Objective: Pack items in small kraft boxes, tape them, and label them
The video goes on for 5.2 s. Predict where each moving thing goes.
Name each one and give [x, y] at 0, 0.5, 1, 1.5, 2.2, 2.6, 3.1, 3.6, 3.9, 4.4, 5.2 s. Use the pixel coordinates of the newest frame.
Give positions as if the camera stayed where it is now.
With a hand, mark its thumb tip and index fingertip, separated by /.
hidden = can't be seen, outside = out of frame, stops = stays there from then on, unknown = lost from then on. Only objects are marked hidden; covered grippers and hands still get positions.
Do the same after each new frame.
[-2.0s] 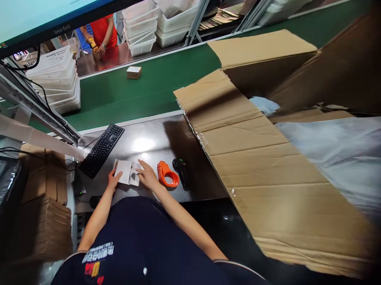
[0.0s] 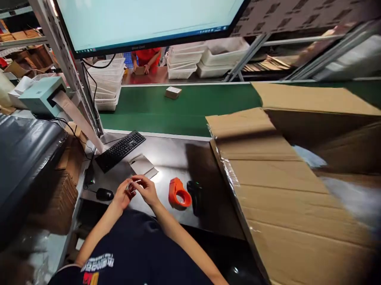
crumpled white barcode label: [132, 187] [134, 183] [147, 194] [150, 194] [151, 201] [153, 196] [133, 184] [148, 192] [141, 190] [151, 194] [156, 213]
right hand: [132, 181]/[131, 178] [140, 185]/[135, 181] [150, 191]/[150, 177] [151, 189]/[145, 180] [154, 192]/[150, 189] [158, 195]/[152, 192] [159, 191]/[153, 185] [148, 187]/[143, 181] [150, 186]/[147, 185] [161, 191]/[159, 191] [168, 217]/[164, 215]

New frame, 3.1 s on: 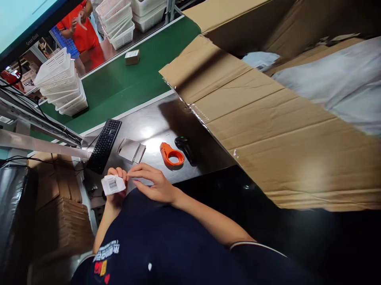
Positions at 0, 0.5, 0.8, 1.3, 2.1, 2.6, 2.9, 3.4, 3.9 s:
crumpled white barcode label: [113, 184] [123, 188] [120, 187] [131, 186] [137, 205] [130, 182] [129, 175] [132, 171] [125, 160]
right hand: [134, 180]/[125, 178] [120, 183]/[116, 179] [122, 181]/[121, 181] [135, 180]/[133, 180] [150, 201]/[143, 203] [140, 178]/[142, 178] [138, 168]/[142, 170] [132, 165]/[135, 166] [124, 163]/[128, 164]

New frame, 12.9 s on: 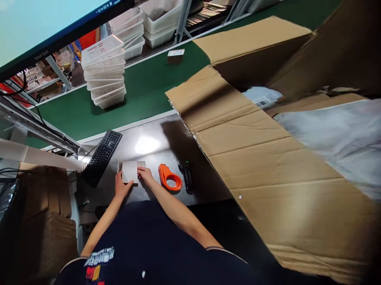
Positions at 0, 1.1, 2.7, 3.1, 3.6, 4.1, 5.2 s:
left hand: [132, 181]/[123, 171] [122, 174]/[123, 173] [121, 179]/[124, 180] [122, 175]/[123, 175] [123, 176]/[122, 171] [126, 177]/[124, 172] [124, 175]/[125, 174]

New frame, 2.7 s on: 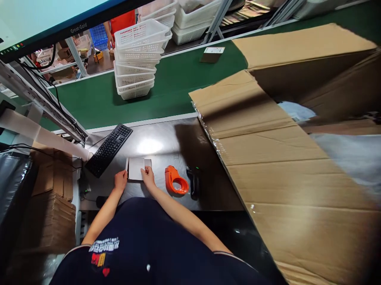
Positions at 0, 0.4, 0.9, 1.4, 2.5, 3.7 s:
left hand: [126, 172]/[129, 175] [127, 170]/[128, 169] [128, 170]/[128, 165] [131, 172]/[130, 167] stops

